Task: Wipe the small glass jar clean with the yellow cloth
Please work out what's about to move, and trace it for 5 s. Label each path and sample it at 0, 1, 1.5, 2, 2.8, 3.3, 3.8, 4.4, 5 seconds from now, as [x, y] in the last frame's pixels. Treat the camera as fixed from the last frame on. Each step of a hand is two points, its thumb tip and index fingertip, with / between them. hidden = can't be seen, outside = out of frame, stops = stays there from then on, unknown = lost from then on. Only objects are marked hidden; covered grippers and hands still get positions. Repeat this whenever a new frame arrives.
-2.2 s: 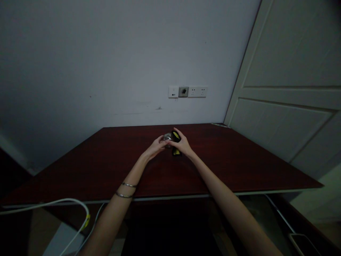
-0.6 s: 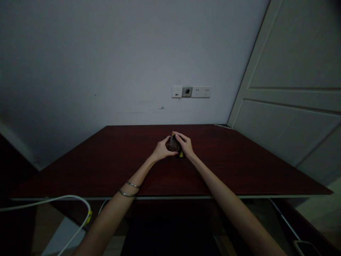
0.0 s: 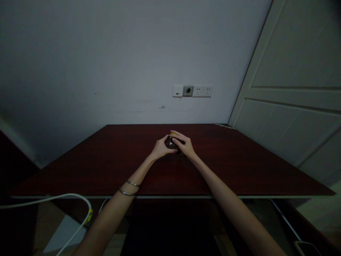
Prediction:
yellow and dark cloth: [176, 139] [172, 139] [178, 144] [178, 144] [179, 144] [177, 144] [177, 145] [180, 145] [182, 147]
left hand: [176, 151]/[173, 137] [174, 149]/[172, 137] [177, 146]/[174, 137] [177, 147]/[174, 138] [174, 141]/[173, 137] [171, 139]/[171, 142] [173, 145]/[166, 131] [175, 148]/[170, 135] [179, 152]/[175, 136]
right hand: [174, 139]/[170, 135] [171, 144]/[166, 139] [176, 139]/[172, 134] [175, 138]/[172, 134] [178, 138]/[175, 128] [169, 147]/[174, 128] [172, 141]/[175, 131] [175, 136]/[175, 129] [178, 136]/[174, 132]

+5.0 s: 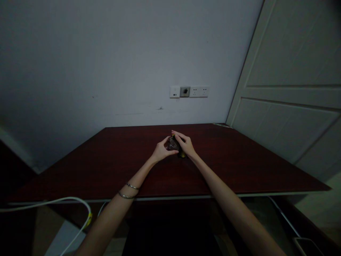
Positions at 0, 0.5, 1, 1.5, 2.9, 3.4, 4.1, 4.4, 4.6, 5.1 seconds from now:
small glass jar: [172, 144] [171, 144] [171, 145] [169, 145] [171, 142] [169, 140] [167, 140] [170, 139] [167, 140] [165, 140]
yellow and dark cloth: [180, 147] [180, 149] [179, 147] hidden [179, 147] [180, 148] [173, 151] [174, 152] [174, 154] [177, 156]
left hand: [177, 152]/[173, 137] [177, 152]/[171, 137] [176, 152]/[172, 138] [175, 151]/[172, 139] [175, 149]/[171, 137] [172, 143]/[171, 137] [168, 139]/[170, 138] [171, 149]/[166, 133] [172, 150]/[169, 135] [170, 146]/[165, 135]
right hand: [176, 136]/[171, 133] [174, 137]/[171, 134] [172, 140]/[169, 136] [170, 144]/[167, 139] [175, 137]/[172, 133] [177, 135]/[174, 132] [167, 147]/[172, 130] [169, 141]/[175, 131] [168, 143]/[173, 132] [171, 148]/[171, 135]

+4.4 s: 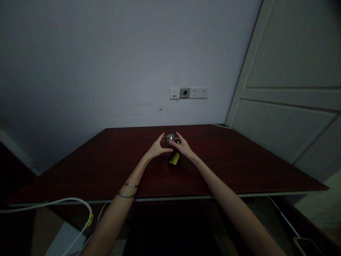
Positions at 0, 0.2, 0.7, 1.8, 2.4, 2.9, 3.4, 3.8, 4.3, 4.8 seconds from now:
yellow and dark cloth: [175, 153] [175, 155] [177, 157] [175, 139] [172, 140] [174, 140] [175, 139] [175, 140] [176, 138] [176, 137]
left hand: [171, 150]/[166, 133] [172, 150]/[169, 136] [171, 147]/[166, 136] [175, 154]/[172, 137] stops
right hand: [170, 142]/[176, 131] [169, 143]/[174, 132] [172, 149]/[171, 136] [174, 143]/[172, 134] [170, 144]/[169, 137] [172, 141]/[173, 139] [173, 140]/[172, 138] [173, 141]/[172, 139] [174, 138]/[173, 135] [176, 137]/[174, 133]

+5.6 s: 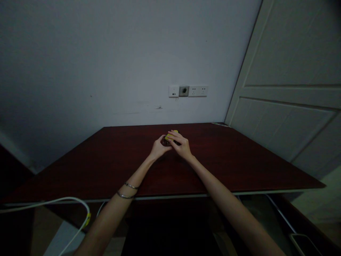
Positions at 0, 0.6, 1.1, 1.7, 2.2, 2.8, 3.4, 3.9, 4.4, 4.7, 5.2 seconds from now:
yellow and dark cloth: [170, 137] [171, 138] [173, 138] [174, 137] [176, 140] [175, 147] [173, 136] [171, 138] [172, 139] [173, 137] [171, 140]
right hand: [170, 141]/[167, 137] [170, 141]/[166, 138] [173, 137]/[170, 134] [168, 147]/[172, 127] [169, 144]/[174, 129] [168, 142]/[173, 131] [171, 140]/[171, 129] [171, 141]/[168, 134] [171, 140]/[168, 134] [173, 138]/[170, 133] [170, 142]/[167, 139]

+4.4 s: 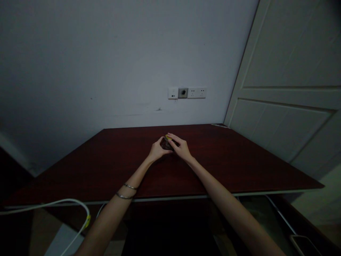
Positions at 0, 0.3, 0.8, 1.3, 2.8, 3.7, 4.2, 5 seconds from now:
right hand: [171, 141]/[167, 135] [173, 139]/[170, 135] [169, 144]/[166, 140] [170, 143]/[166, 139] [171, 133]/[169, 130] [173, 143]/[168, 137] [172, 142]/[167, 137] [171, 135]/[167, 133]

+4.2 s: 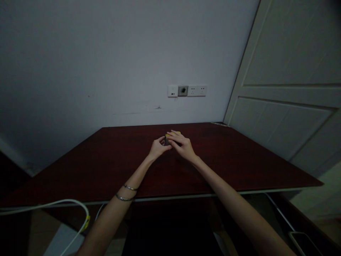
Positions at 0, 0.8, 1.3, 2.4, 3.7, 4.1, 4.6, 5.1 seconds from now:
left hand: [173, 147]/[171, 137] [174, 148]/[171, 137] [174, 146]/[170, 137] [170, 140]/[171, 145] [173, 148]/[168, 135] [172, 146]/[165, 133] stops
right hand: [172, 141]/[167, 136] [171, 134]/[167, 131] [172, 134]/[168, 131] [167, 149]/[172, 129] [173, 138]/[173, 130] [172, 140]/[170, 133] [172, 140]/[169, 133] [171, 143]/[165, 136]

